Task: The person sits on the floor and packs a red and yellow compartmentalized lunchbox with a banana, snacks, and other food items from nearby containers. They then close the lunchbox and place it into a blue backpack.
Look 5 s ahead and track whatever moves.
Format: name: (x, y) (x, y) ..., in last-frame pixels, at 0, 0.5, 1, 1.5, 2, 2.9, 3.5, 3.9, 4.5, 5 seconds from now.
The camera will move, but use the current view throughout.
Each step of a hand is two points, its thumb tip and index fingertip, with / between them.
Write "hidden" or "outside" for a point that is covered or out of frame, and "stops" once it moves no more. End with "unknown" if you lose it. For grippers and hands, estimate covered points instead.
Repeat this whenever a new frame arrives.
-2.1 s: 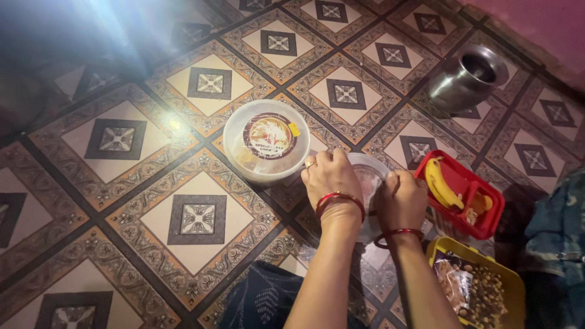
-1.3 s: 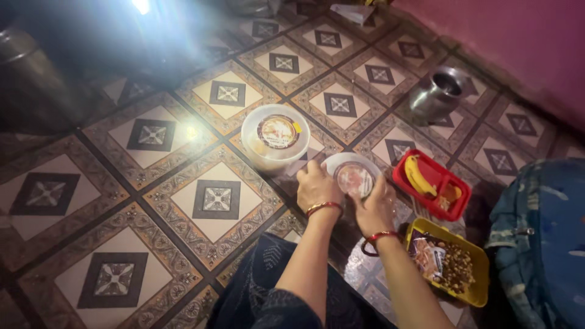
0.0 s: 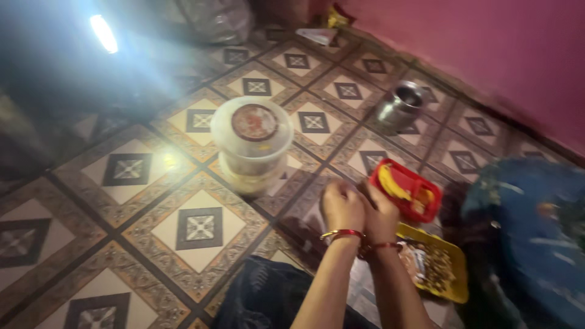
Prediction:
yellow lunchbox base with snacks: (431, 265) (421, 252) (388, 239) (391, 239) (383, 251) stops
red lunchbox tray with banana: (406, 190) (406, 190) (406, 190) (401, 182) (402, 181) (390, 235) (388, 234) (383, 234) (383, 234) (376, 234)
left hand: (349, 188)/(349, 186) (394, 247)/(381, 236) (365, 227)/(350, 221) (360, 206)/(356, 193) (380, 165)/(373, 163) (354, 219)/(354, 217) (354, 220)/(354, 214) (352, 218)/(350, 216) (348, 217)/(344, 214) (341, 210)/(336, 209)
right hand: (358, 193)/(362, 182) (427, 279)/(441, 267) (406, 257)/(419, 248) (400, 204)/(424, 181) (431, 195)/(429, 192) (430, 247)/(434, 240) (424, 244)/(427, 238) (424, 245)/(427, 240) (422, 246)/(426, 241) (414, 245)/(420, 240)

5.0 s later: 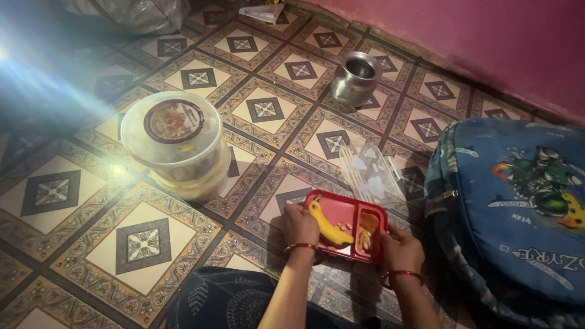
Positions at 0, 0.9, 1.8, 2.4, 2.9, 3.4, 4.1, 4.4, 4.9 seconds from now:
red lunchbox tray with banana: (346, 227) (348, 229) (361, 214) (355, 201) (345, 200) (345, 199) (344, 196) (343, 194) (346, 202)
left hand: (304, 209)/(300, 208) (309, 212)/(302, 212) (325, 192)/(315, 186) (311, 185)/(310, 179) (301, 190)/(302, 183) (301, 189)/(302, 183) (299, 190)/(301, 183) (296, 190)/(298, 183) (301, 191)/(302, 184)
right hand: (383, 234)/(390, 227) (387, 234)/(392, 228) (409, 218)/(404, 216) (402, 222)/(383, 215) (350, 240)/(350, 231) (353, 244)/(357, 231) (352, 238)/(356, 238) (348, 240)/(353, 235) (341, 242)/(345, 230)

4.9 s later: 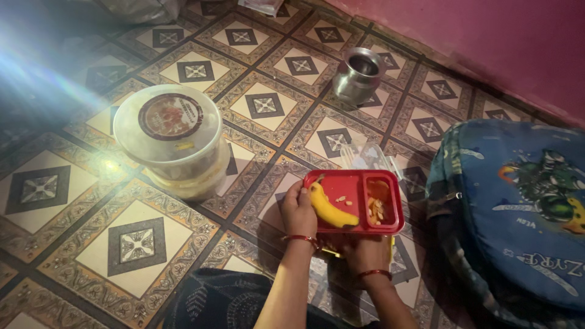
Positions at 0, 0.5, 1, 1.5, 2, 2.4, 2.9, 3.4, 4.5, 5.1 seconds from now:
round plastic tub with red-brown lid label: (169, 130) (169, 130) (169, 130) (169, 130) (169, 130) (169, 130) (169, 130) (169, 130) (169, 130) (209, 114)
round plastic tub with yellow sticker: (190, 182) (190, 182) (190, 182) (190, 182) (190, 182) (190, 182) (190, 182) (190, 182) (190, 182) (226, 162)
red lunchbox tray with banana: (353, 202) (359, 213) (359, 224) (357, 228) (357, 227) (367, 235) (360, 222) (360, 222) (360, 222) hidden
clear lunchbox lid with cartoon print: (369, 157) (369, 157) (369, 157) (369, 157) (369, 157) (369, 157) (360, 140) (401, 148) (338, 212) (320, 207)
left hand: (305, 190)/(307, 183) (312, 193)/(312, 185) (321, 203)/(319, 194) (324, 205)/(316, 197) (334, 209)/(313, 194) (358, 216)/(338, 190) (345, 207)/(341, 184) (345, 183)/(313, 154) (307, 190)/(282, 178) (175, 144)/(186, 139)
right hand: (345, 242)/(349, 230) (406, 225)/(403, 215) (394, 235)/(396, 222) (394, 237)/(399, 227) (394, 235)/(395, 234) (398, 233)/(409, 221) (341, 182)/(361, 179) (445, 157)/(450, 146) (370, 192)/(382, 184) (239, 164)/(248, 143)

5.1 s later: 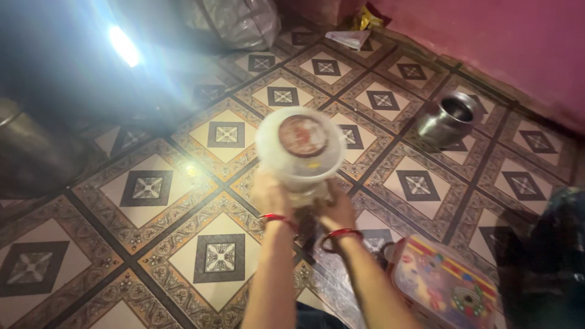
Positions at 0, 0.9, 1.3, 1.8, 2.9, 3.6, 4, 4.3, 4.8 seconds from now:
round plastic tub with red-brown lid label: (300, 146) (378, 107) stops
round plastic tub with yellow sticker: (302, 193) (363, 152) stops
yellow lunchbox base with snacks: (431, 325) (431, 325) outside outside outside hidden hidden hidden hidden
clear lunchbox lid with cartoon print: (445, 285) (445, 285) (465, 311) (460, 312) (489, 323) (501, 328) (480, 316) (477, 313) (488, 314)
left hand: (264, 171)/(271, 166) (394, 200)/(373, 183) (399, 273)/(384, 254) (395, 276)/(383, 259) (421, 265)/(395, 247) (438, 323)/(449, 258) (448, 311)/(451, 259) (451, 283)/(443, 252) (439, 324)/(444, 258)
right hand: (318, 198)/(328, 178) (411, 202)/(409, 190) (478, 306)/(489, 299) (468, 307)/(479, 301) (480, 301)/(490, 294) outside/(460, 270) (432, 325)/(448, 265) (427, 323)/(449, 263) outside/(454, 266)

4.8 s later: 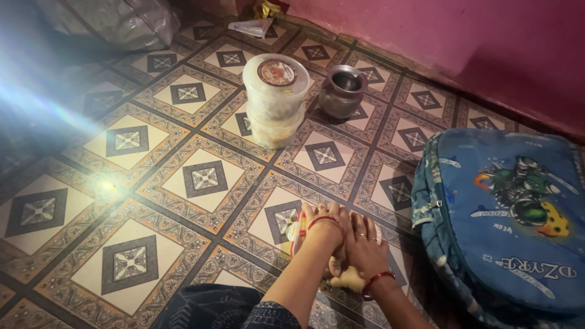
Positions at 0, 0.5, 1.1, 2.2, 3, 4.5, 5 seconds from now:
clear lunchbox lid with cartoon print: (338, 239) (338, 240) (346, 239) (332, 242) (328, 245) (349, 254) (350, 254)
left hand: (339, 264)/(342, 208) (334, 269)/(340, 207) (333, 261)/(316, 196) (324, 222)/(297, 214) (312, 212)/(296, 222) (335, 236)/(314, 213) (336, 241)/(313, 221)
right hand: (333, 282)/(347, 212) (333, 287)/(347, 215) (351, 221)/(348, 208) (346, 219)/(351, 215) (340, 219)/(348, 216) (389, 253)/(384, 248) (390, 244)/(395, 240)

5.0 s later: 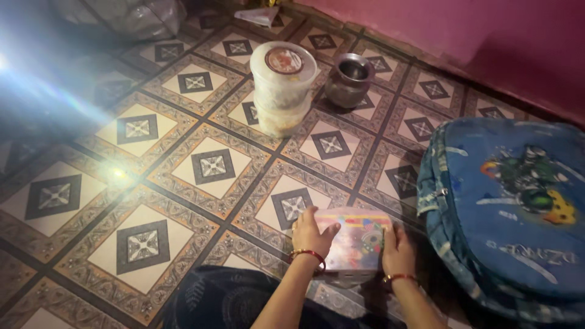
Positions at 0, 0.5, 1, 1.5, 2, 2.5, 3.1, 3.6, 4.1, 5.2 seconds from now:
yellow lunchbox base with snacks: (347, 276) (341, 295) (342, 296) (357, 309) (346, 304) (352, 312) (346, 306) (344, 294) (345, 292) (359, 279)
clear lunchbox lid with cartoon print: (352, 240) (373, 258) (374, 256) (377, 260) (369, 263) (373, 268) (369, 266) (364, 258) (368, 251) (371, 248)
left hand: (338, 228)/(316, 209) (364, 260)/(338, 228) (367, 255)/(345, 239) (370, 262)/(340, 242) (339, 240)/(339, 244) (356, 260)/(334, 250) (358, 254)/(339, 245) (343, 245)/(327, 239) (360, 208)/(348, 207) (341, 224)/(323, 218)
right hand: (391, 232)/(396, 229) (390, 251)/(389, 254) (385, 253)/(397, 255) (382, 266)/(415, 260) (380, 264)/(400, 266) (383, 267)/(405, 277) (381, 266)/(399, 279) (376, 245)/(386, 235) (371, 243)/(394, 253) (400, 249)/(413, 247)

